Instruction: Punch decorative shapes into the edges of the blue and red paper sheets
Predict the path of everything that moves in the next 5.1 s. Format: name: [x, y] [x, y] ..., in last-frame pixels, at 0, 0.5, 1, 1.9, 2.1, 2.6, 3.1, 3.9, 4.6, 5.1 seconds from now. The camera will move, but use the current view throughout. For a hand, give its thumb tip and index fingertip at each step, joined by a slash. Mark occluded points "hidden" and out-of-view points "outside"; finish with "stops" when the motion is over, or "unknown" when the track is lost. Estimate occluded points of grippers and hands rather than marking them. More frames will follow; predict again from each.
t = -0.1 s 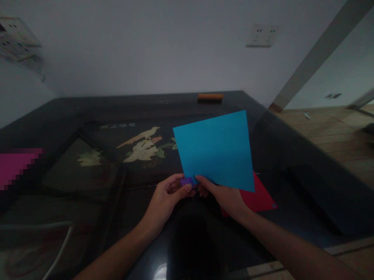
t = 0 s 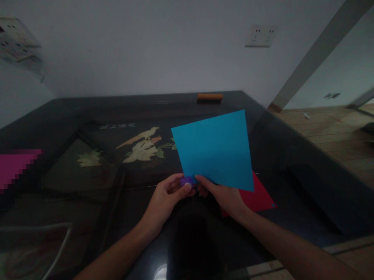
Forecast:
blue paper sheet: [215, 150] [217, 148] [225, 144] [236, 138] [239, 136] [244, 134] [242, 133] [246, 133] [255, 130] [251, 128]
purple craft punch: [188, 183] [187, 182] [187, 184] [177, 179] [179, 177] [180, 173] [183, 175] [188, 178] [190, 179] [188, 174]
left hand: [193, 184]/[190, 177] [191, 184]/[189, 174] [194, 192]/[189, 171] [183, 181]/[182, 175] [180, 174]/[182, 176] [181, 168]/[183, 173] [183, 171]/[184, 175] [190, 174]/[190, 177] [195, 176]/[193, 179] [190, 172]/[189, 165]
right hand: [197, 177]/[200, 188] [199, 174]/[203, 188] [204, 169]/[205, 183] [212, 160]/[214, 175] [216, 157]/[216, 172] [222, 156]/[218, 170] [219, 156]/[220, 171] [222, 154]/[221, 169] [227, 149]/[227, 165] [229, 149]/[228, 162]

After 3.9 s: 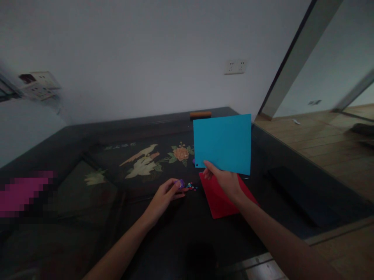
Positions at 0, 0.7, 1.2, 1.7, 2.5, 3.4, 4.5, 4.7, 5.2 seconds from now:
blue paper sheet: [222, 144] [228, 141] [226, 140] [231, 137] [232, 152] [223, 166] [229, 190] stops
purple craft punch: [181, 184] [182, 185] [180, 181] [173, 180] hidden [191, 154] stops
left hand: [182, 180]/[183, 185] [187, 182]/[186, 186] [182, 179]/[182, 174] [178, 182]/[177, 176] unknown
right hand: [206, 162]/[206, 175] [210, 158]/[210, 171] [212, 157]/[213, 168] [222, 154]/[223, 152] [242, 161]/[240, 158] [236, 171]/[233, 167] [240, 181]/[241, 176] [240, 180]/[241, 174] [228, 170]/[227, 166]

